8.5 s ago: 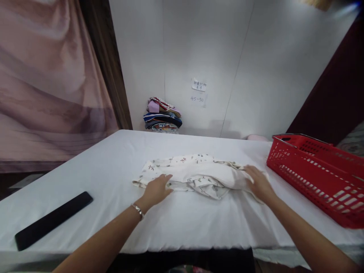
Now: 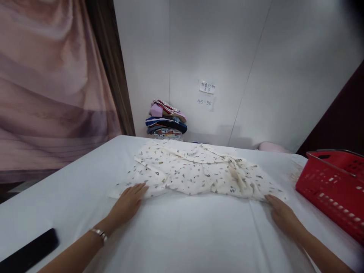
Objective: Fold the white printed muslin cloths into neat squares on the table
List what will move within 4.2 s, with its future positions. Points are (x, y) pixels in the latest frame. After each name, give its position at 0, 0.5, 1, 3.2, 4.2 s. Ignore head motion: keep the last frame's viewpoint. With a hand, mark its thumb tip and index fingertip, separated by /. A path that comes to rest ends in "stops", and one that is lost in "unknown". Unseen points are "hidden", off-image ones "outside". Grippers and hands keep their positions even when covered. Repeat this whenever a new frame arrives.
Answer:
white printed muslin cloth: (196, 173) (203, 182) (198, 234) (183, 221) (179, 225)
left hand: (136, 201)/(148, 188) (111, 204)/(125, 191) outside/(96, 263) (181, 269)/(180, 247) outside/(191, 265)
right hand: (274, 210)/(265, 196) (327, 222)/(316, 217) unknown

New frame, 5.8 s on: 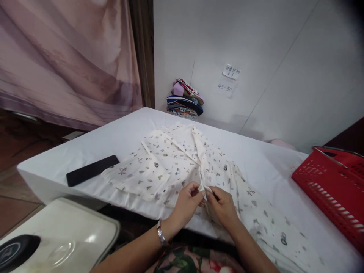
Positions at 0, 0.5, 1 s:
left hand: (206, 192)/(203, 194) (207, 194)/(208, 197) (209, 195)/(210, 203)
right hand: (208, 192)/(205, 195) (210, 194)/(207, 200) (211, 199)/(206, 187)

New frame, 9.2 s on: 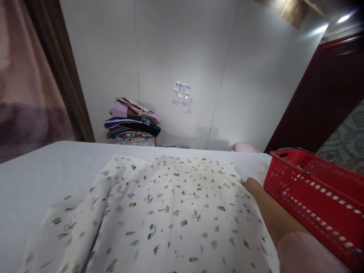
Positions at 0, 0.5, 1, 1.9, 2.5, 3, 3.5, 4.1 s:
white printed muslin cloth: (173, 212) (173, 212) (177, 232) (177, 248) (184, 243) (185, 247) (179, 257) (186, 246)
right hand: (242, 183)/(245, 184) (247, 178)/(250, 177) (229, 199)/(227, 194) outside outside outside outside outside

